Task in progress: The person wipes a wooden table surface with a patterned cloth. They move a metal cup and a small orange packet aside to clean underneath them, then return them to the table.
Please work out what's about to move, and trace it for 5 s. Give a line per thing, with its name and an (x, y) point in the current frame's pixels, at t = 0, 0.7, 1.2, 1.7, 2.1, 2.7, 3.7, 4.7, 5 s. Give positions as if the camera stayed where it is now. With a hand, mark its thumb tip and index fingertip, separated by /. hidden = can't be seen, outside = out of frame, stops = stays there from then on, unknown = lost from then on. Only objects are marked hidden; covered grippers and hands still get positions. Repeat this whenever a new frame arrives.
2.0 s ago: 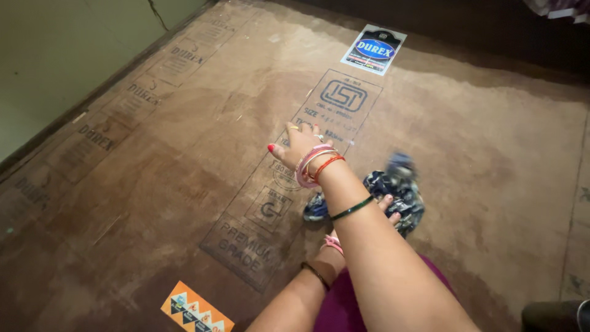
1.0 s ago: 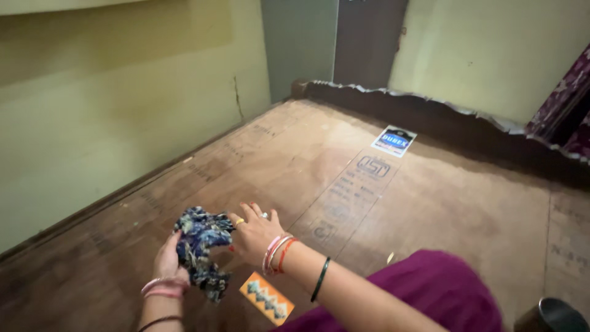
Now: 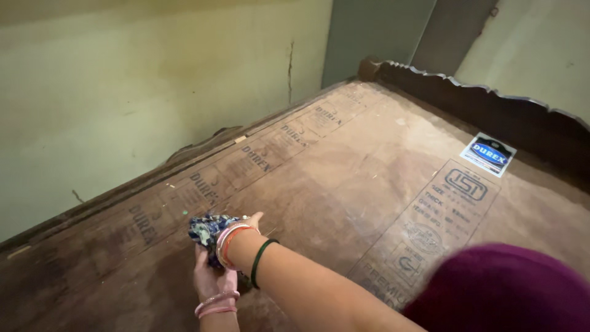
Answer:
blue patterned cloth: (212, 236) (229, 234) (324, 152) (321, 128) (325, 119) (391, 115) (340, 92) (331, 96) (294, 101)
left hand: (203, 244)/(202, 228) (208, 222)/(218, 214) (314, 136)/(320, 134) (331, 138)/(321, 125) (338, 133)/(326, 118) (392, 129)/(393, 119) (343, 97)/(334, 94) (332, 101)/(326, 95) (296, 108)/(287, 102)
right hand: (229, 270)/(228, 246) (297, 184)/(310, 172) (352, 135)/(363, 133) (359, 135)/(362, 138) (366, 126)/(368, 126) (368, 131)/(380, 134) (358, 144)/(366, 141) (353, 143)/(356, 138) (352, 148)/(356, 140)

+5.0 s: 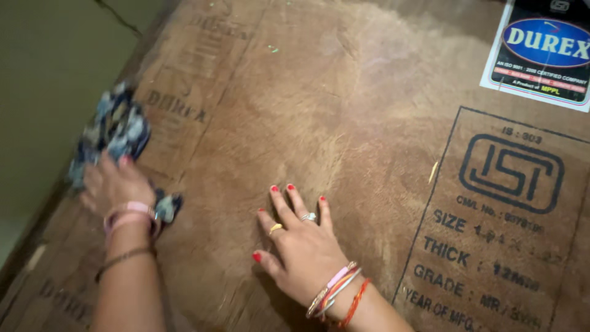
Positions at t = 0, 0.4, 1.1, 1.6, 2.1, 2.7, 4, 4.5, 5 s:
blue patterned cloth: (112, 146) (62, 240) (138, 233) (146, 230) (244, 230) (109, 264) (56, 258) (95, 208) outside
left hand: (125, 159)/(103, 153) (106, 252)/(69, 246) (180, 252)/(151, 235) (172, 235)/(143, 229) (286, 268)/(271, 233) (118, 269)/(99, 255) (65, 242)/(33, 246) (112, 210)/(91, 194) outside
right hand: (260, 258)/(263, 211) (261, 270)/(260, 217) (264, 275)/(264, 227) (274, 277)/(276, 227) (268, 281)/(283, 218) (269, 288)/(288, 226) (208, 303)/(234, 254) (202, 308)/(227, 257) outside/(179, 312)

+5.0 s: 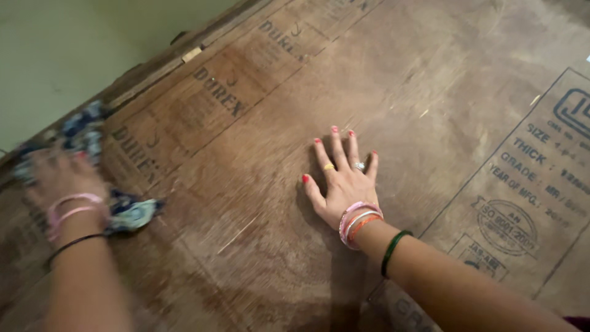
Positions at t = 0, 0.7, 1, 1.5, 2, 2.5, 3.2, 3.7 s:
blue patterned cloth: (72, 152) (173, 172) (174, 186) (8, 317) outside (151, 151) outside (175, 299)
left hand: (77, 157)/(52, 141) (200, 183)/(175, 166) (200, 215)/(181, 189) (35, 327)/outside outside (152, 172)/(142, 150) outside (253, 328)/(196, 297)
right hand: (306, 180)/(317, 139) (299, 194)/(299, 158) (235, 251)/(238, 196) (219, 280)/(159, 243) (225, 296)/(163, 246) (220, 282)/(153, 235) (222, 295)/(142, 241) outside/(225, 293)

